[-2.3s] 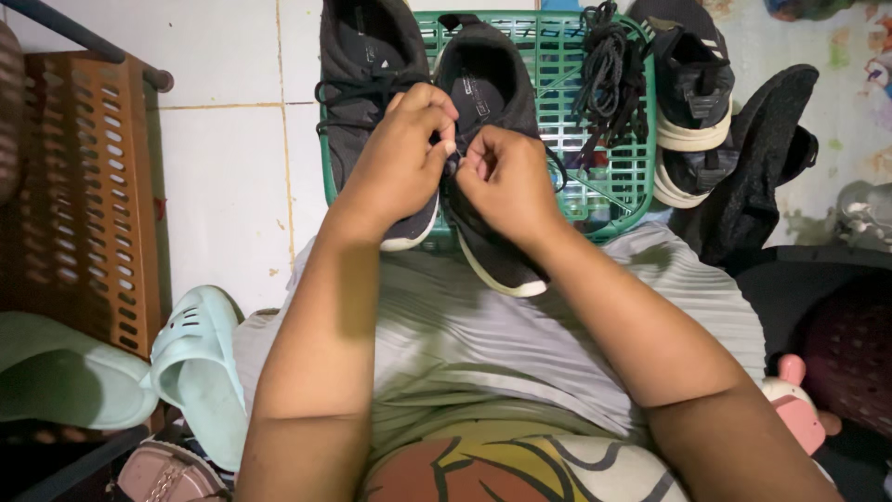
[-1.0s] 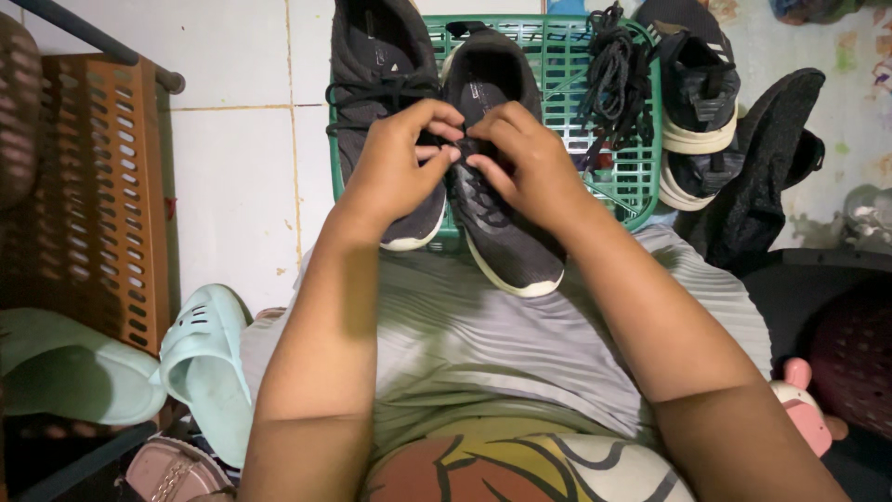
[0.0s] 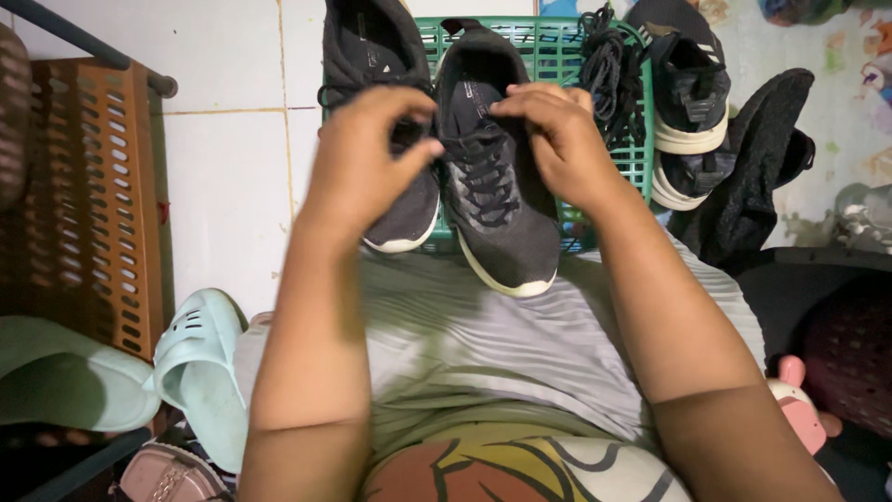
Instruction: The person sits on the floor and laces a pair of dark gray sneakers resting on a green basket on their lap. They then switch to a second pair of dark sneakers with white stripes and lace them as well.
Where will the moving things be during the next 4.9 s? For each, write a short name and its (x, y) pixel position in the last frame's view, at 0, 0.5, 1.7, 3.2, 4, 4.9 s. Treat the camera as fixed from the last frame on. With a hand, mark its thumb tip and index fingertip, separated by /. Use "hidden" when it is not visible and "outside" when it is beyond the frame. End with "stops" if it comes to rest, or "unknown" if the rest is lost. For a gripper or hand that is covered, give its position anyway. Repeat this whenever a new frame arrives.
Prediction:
black shoelace: (477, 148) (473, 138) (476, 136) (490, 137) stops
left hand: (428, 149)/(416, 111) (395, 140)/(388, 132) (344, 151)/(370, 165) (491, 180)/(467, 189) (490, 136)/(491, 112) (498, 146)/(500, 122)
right hand: (539, 131)/(498, 111) (539, 128)/(514, 108) (510, 134)/(508, 109) (613, 100)/(631, 80) (527, 146)/(531, 149) (529, 139)/(527, 146)

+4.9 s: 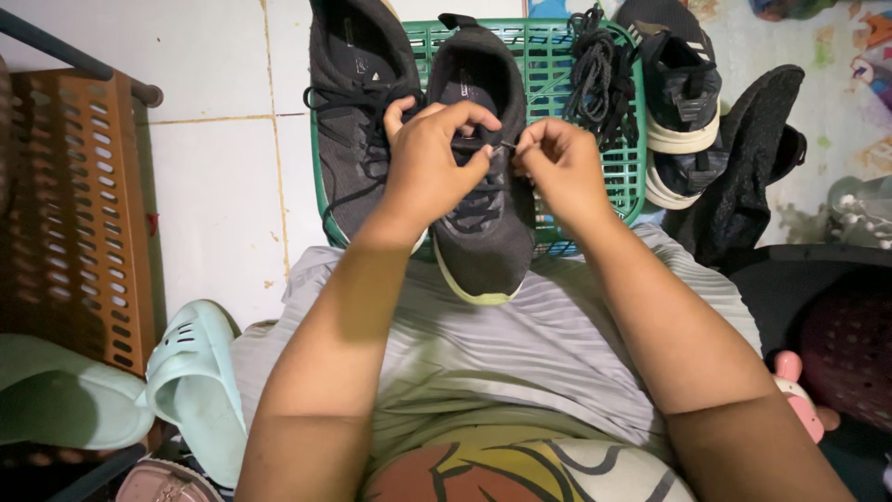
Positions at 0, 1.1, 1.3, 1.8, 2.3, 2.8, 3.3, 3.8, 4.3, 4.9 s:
black shoelace: (486, 145) (486, 142) (489, 145) (514, 127) (477, 139) (479, 133) (468, 145) (474, 145) (477, 156) (476, 153)
left hand: (490, 153)/(492, 129) (485, 151)/(480, 109) (486, 153)/(481, 110) (482, 150)/(480, 108) (426, 146)/(410, 112) (431, 152)/(417, 101) (421, 150)/(417, 150) (414, 157)/(409, 155) (471, 177)/(476, 181) (471, 174)/(485, 175)
right hand: (521, 145)/(519, 152) (503, 147)/(511, 131) (518, 132)/(517, 128) (759, 39)/(762, 40) (562, 130)/(561, 108) (544, 149)/(526, 121) (519, 135)/(521, 126) (545, 130)/(548, 124) (494, 193)/(501, 185) (479, 206)/(486, 193)

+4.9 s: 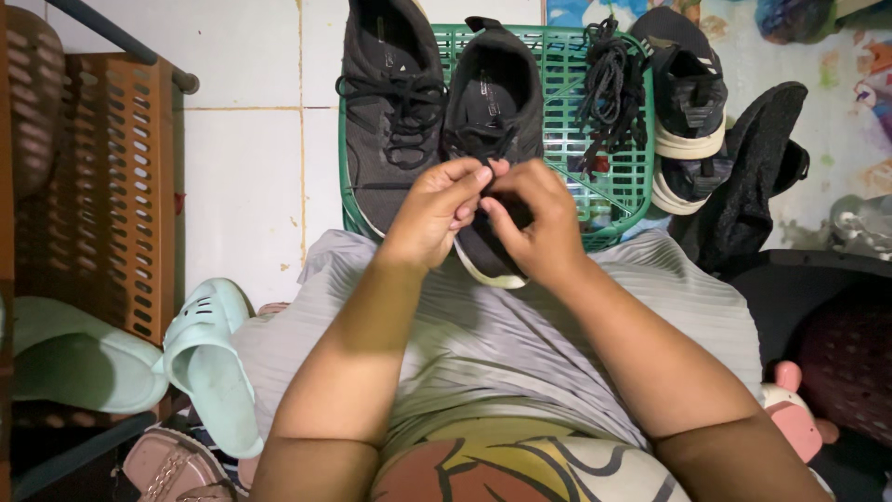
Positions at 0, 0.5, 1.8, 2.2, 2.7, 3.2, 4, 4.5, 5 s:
black shoelace: (486, 151) (494, 157) (488, 150) (494, 153) (501, 150) (505, 151) (487, 152) (489, 148) (498, 152)
left hand: (480, 172)/(494, 174) (499, 183)/(514, 170) (482, 172)/(488, 160) (484, 172)/(490, 150) (461, 164)/(462, 160) (435, 167)/(419, 173) (469, 172)/(455, 153) (448, 165)/(446, 162) (483, 161)/(486, 158)
right hand: (487, 205)/(495, 192) (514, 182)/(525, 182) (512, 159)/(497, 146) (505, 157)/(507, 149) (550, 150)/(552, 144) (616, 124)/(620, 126) (511, 159)/(513, 136) (530, 146)/(538, 142) (531, 167)/(533, 151)

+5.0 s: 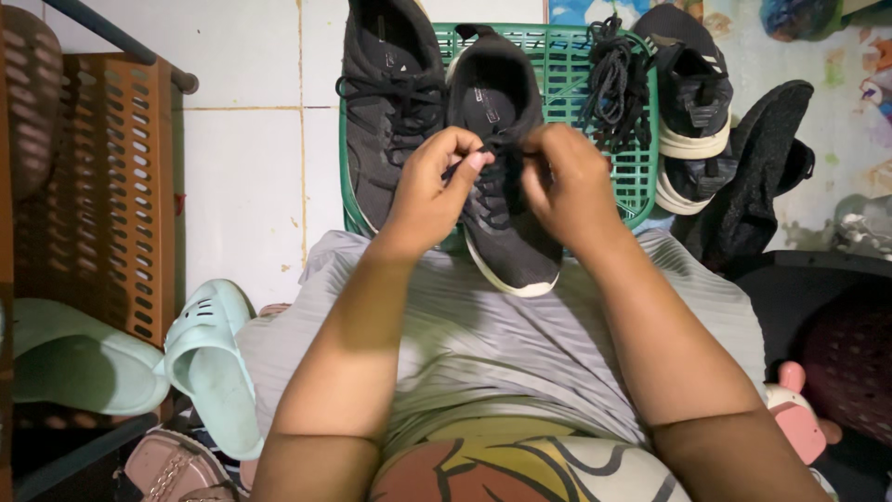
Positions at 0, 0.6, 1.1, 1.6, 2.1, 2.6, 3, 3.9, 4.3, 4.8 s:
left hand: (483, 158)/(485, 155) (484, 170)/(496, 148) (484, 155)/(479, 149) (482, 158)/(465, 153) (488, 171)/(468, 168) (486, 183)/(474, 177) (485, 175)/(479, 170) (488, 171)/(488, 168) (472, 177)/(454, 171) (467, 178)/(453, 179)
right hand: (531, 164)/(532, 147) (493, 188)/(498, 178) (500, 161)/(505, 151) (503, 172)/(511, 162) (490, 178)/(499, 167) (500, 165)/(496, 150) (506, 164)/(512, 159) (502, 157)/(501, 157) (519, 149)/(524, 153) (510, 173)/(524, 168)

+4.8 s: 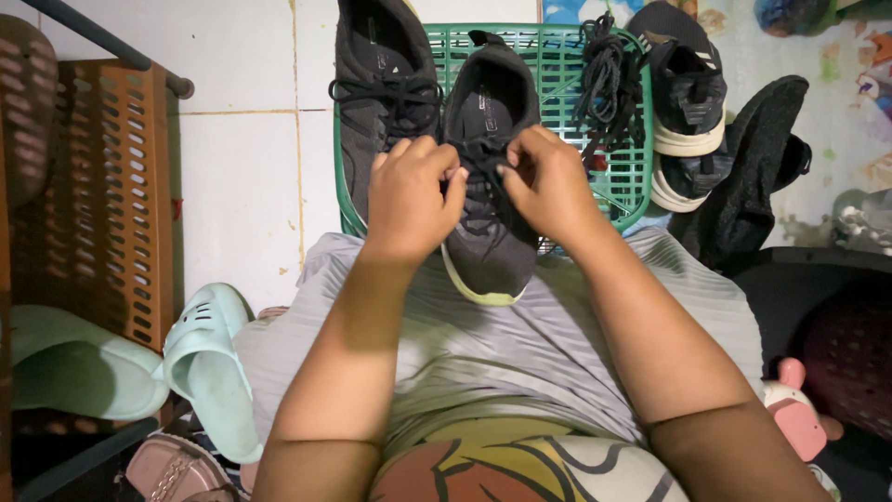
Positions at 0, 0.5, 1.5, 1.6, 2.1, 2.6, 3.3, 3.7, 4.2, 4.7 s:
dark gray sneaker: (491, 170) (491, 170) (491, 170) (491, 170) (491, 170) (491, 170) (492, 175) (489, 174) (494, 169) (563, 84)
dark gray sneaker: (386, 116) (386, 116) (386, 116) (386, 116) (386, 116) (386, 116) (387, 123) (387, 136) (390, 120) (441, 86)
black shoelace: (484, 158) (493, 152) (488, 149) (489, 149) (488, 151) (487, 150) (473, 158) (477, 155) (482, 158) (524, 42)
left hand: (464, 176)/(450, 177) (466, 171)/(449, 167) (446, 149)/(438, 139) (448, 143)/(430, 129) (445, 150)/(437, 125) (434, 156)/(431, 137) (425, 126)/(418, 90) (456, 124)/(421, 123) (444, 110)/(443, 100) (515, 118)/(508, 116)
right hand: (507, 171)/(520, 165) (530, 143)/(541, 150) (531, 145)/(541, 139) (534, 143)/(545, 137) (534, 145)/(542, 136) (536, 139)/(547, 134) (498, 174)/(486, 128) (502, 176)/(490, 133) (591, 121)/(596, 112) (633, 126)/(642, 117)

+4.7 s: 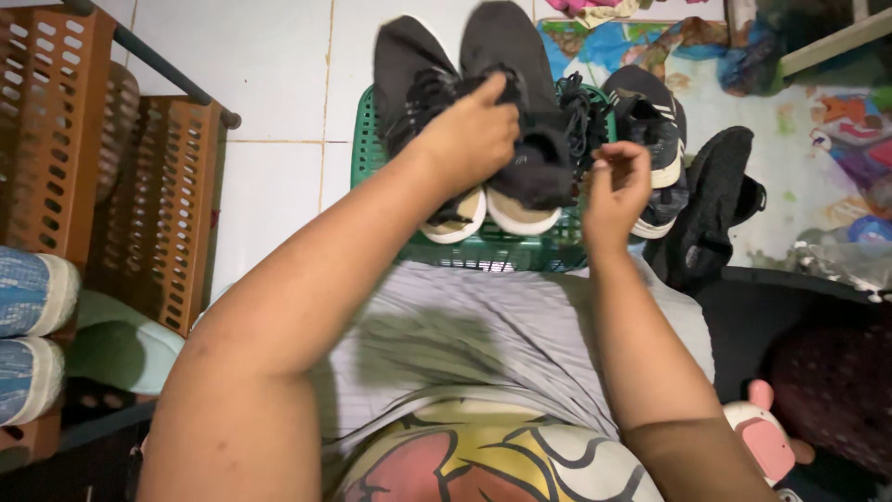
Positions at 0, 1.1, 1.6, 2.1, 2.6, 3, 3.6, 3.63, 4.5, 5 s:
dark gray sneaker: (516, 119) (518, 146) (500, 131) (244, 89) (54, 77) (2, 76) stops
dark gray sneaker: (425, 123) (438, 144) (410, 138) (158, 155) (21, 178) (6, 190) stops
black shoelace: (499, 86) (506, 128) (478, 111) (209, 76) outside hidden hidden hidden hidden hidden
left hand: (492, 151)/(487, 149) (444, 251)/(442, 195) (443, 244)/(435, 203) (279, 249)/(226, 203) (133, 225)/(31, 181) (72, 221)/outside (90, 219)/outside (97, 217)/outside (469, 249)/(464, 187) (465, 255)/(465, 198)
right hand: (600, 159)/(607, 151) (510, 236)/(549, 193) (508, 223)/(553, 166) (353, 169)/(360, 96) (160, 129)/(105, 36) (57, 97)/outside (184, 120)/(133, 20) (199, 124)/(153, 29) (532, 244)/(531, 201) (536, 240)/(539, 206)

